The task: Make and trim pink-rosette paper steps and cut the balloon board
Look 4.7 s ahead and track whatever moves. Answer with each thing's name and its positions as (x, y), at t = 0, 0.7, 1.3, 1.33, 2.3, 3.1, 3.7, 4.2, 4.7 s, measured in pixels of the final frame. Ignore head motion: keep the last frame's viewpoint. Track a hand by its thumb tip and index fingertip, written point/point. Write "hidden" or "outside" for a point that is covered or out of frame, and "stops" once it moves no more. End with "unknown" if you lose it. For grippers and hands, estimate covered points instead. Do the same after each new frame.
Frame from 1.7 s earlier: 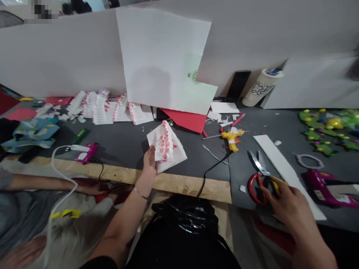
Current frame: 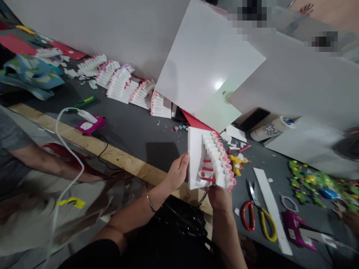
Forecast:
white paper steps with pink rosettes: (209, 158) (198, 157) (190, 153) (189, 152) hidden (182, 153) (187, 157) stops
scissors with red and yellow handles: (256, 209) (256, 209) (253, 201) (252, 200) (216, 202) (214, 206) (211, 207) (210, 206) (210, 202)
left hand: (190, 155)/(198, 156) (190, 164)/(186, 160) (184, 163)/(180, 156) (184, 163)/(180, 156) unknown

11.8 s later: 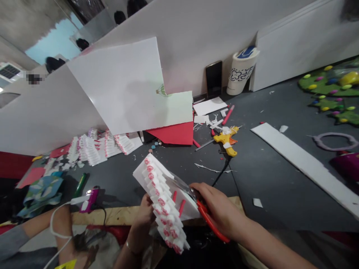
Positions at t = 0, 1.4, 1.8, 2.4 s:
scissors with red and yellow handles: (200, 203) (215, 196) (203, 204) (200, 203)
right hand: (201, 209)/(188, 193) (202, 202)/(198, 189) (191, 219)/(189, 195) (186, 218)/(189, 193)

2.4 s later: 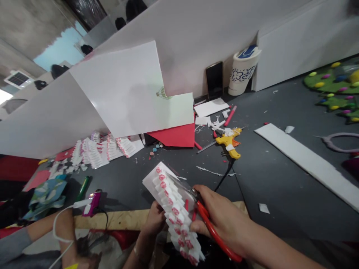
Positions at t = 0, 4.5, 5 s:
scissors with red and yellow handles: (202, 208) (176, 220) (178, 220)
right hand: (187, 225)/(191, 198) (188, 218)/(171, 208) (185, 222)/(174, 208)

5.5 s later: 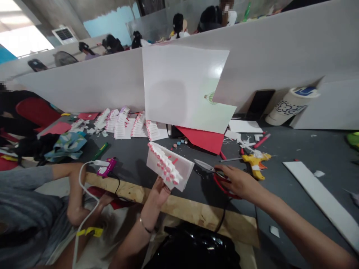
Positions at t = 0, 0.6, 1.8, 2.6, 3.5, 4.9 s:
white paper steps with pink rosettes: (168, 165) (176, 164) (193, 185) (193, 185) (190, 181) (154, 185)
scissors with red and yellow handles: (216, 174) (229, 182) stops
left hand: (166, 179)/(163, 175) (179, 177)/(175, 174) (164, 181)/(176, 178) (166, 184)/(178, 180) (170, 196)/(175, 176) (142, 203)/(141, 192)
right hand: (221, 178)/(215, 169) (193, 173)/(194, 168) (212, 190)/(212, 182) (210, 190)/(212, 183) (206, 180)/(208, 176) (214, 188)/(214, 172)

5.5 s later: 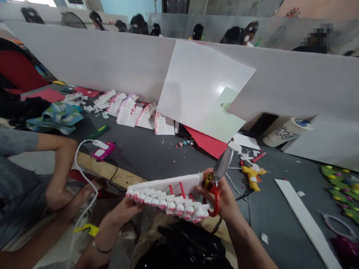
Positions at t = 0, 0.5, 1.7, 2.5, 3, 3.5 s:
white paper steps with pink rosettes: (168, 197) (169, 197) (159, 171) (161, 172) (163, 174) (160, 172)
scissors with red and yellow handles: (216, 182) (217, 181) (208, 200) (210, 205) (210, 209) (211, 209)
left hand: (143, 207)/(145, 195) (142, 208)/(143, 200) (147, 188)/(143, 170) (149, 188)/(147, 168) (150, 190)/(150, 171) (148, 187)/(147, 171)
right hand: (196, 189)/(204, 178) (196, 188)/(204, 179) (203, 202)/(200, 205) (200, 204)/(198, 207) (200, 206)/(199, 210) (205, 212)/(200, 215)

